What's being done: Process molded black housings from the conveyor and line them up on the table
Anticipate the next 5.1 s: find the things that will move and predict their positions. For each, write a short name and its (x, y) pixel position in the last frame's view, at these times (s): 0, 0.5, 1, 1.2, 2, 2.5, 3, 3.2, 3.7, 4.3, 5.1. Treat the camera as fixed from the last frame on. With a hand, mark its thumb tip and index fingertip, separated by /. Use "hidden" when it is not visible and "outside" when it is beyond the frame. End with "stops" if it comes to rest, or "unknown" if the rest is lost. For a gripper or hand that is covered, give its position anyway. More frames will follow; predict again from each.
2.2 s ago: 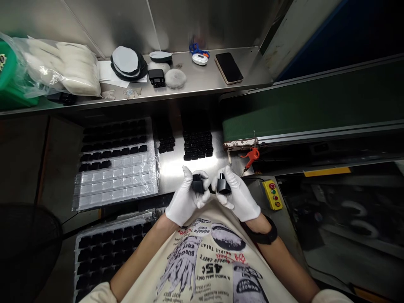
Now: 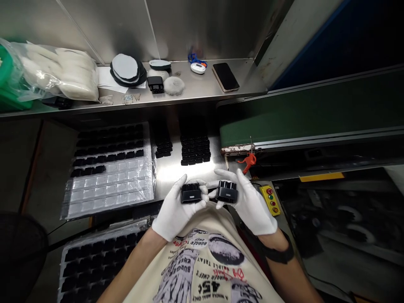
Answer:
black molded housing: (191, 194) (191, 193) (191, 193) (191, 193) (216, 199) (262, 207) (280, 218) (285, 223) (286, 228) (282, 230) (296, 231)
black molded housing: (227, 192) (226, 192) (224, 190) (224, 190) (246, 194) (291, 201) (308, 210) (314, 215) (322, 221) (308, 217) (313, 216)
right hand: (240, 168)/(215, 169) (233, 176)/(216, 171) (221, 185)/(214, 170) (221, 186)/(214, 170) (245, 191)/(232, 176) (294, 198)/(275, 180) (310, 206)/(287, 189) (317, 208)/(292, 193) (326, 207)/(298, 195) (323, 194)/(283, 189) (307, 216)/(289, 194)

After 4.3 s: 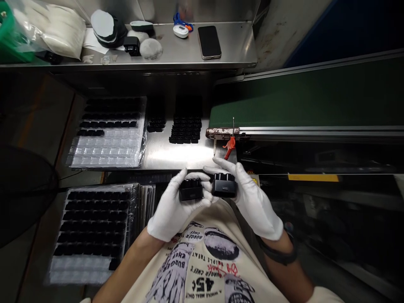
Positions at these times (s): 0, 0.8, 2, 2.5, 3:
black molded housing: (191, 190) (207, 195) (199, 190) (202, 195) (203, 198)
black molded housing: (224, 185) (238, 189) (236, 188) (237, 197) (237, 199)
left hand: (190, 168)/(204, 175) (207, 172)/(221, 181) (197, 167)/(215, 176) (203, 172)/(220, 183) (203, 176)/(221, 186)
right hand: (242, 163)/(216, 158) (228, 186)/(225, 166) (233, 189)/(227, 165) (260, 179)/(228, 168) (229, 198)/(226, 172)

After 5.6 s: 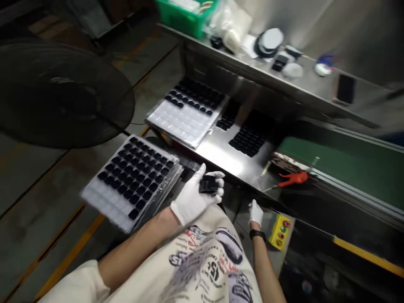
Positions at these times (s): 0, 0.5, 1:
black molded housing: (208, 184) (286, 181) (263, 176)
left hand: (203, 166)/(218, 175) (284, 162)/(302, 176) (269, 169)/(267, 174)
right hand: (253, 198)/(250, 206) (282, 181)/(289, 181) (291, 175)/(283, 176)

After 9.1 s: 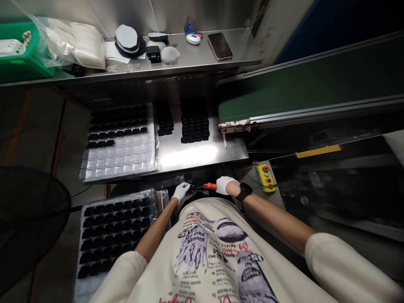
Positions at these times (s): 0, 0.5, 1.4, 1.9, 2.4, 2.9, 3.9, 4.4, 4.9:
black molded housing: (188, 186) (185, 186) (177, 175) (191, 154) (197, 156) (236, 125) (253, 137) (230, 132) (223, 137)
black molded housing: hidden hidden hidden hidden hidden (268, 119) (275, 113) (274, 110) (267, 118)
orange air blow gun: (211, 186) (215, 187) (243, 143) (244, 139) (245, 136) stops
left hand: (191, 183)/(190, 187) (188, 185)/(187, 189) (185, 175)/(180, 176) (203, 142)/(204, 155) (201, 137)/(212, 156) (233, 119)/(231, 135) (247, 145)/(252, 155) (246, 124)/(230, 146) (232, 130)/(225, 150)
right hand: (218, 190)/(220, 187) (220, 192)/(223, 192) (235, 149)/(233, 154) unknown

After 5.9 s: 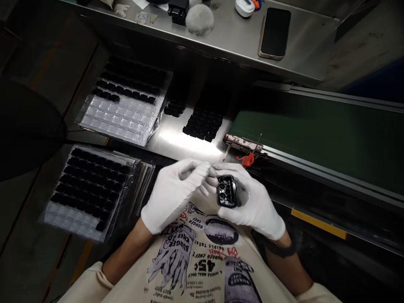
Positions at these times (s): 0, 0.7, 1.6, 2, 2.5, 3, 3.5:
black molded housing: (227, 191) (211, 186) hidden hidden hidden hidden (304, 291)
left hand: (213, 162)/(213, 176) (193, 153)/(197, 165) (88, 156)/(89, 163) unknown
right hand: (209, 213)/(211, 174) (192, 205)/(197, 168) (105, 167)/(101, 154) unknown

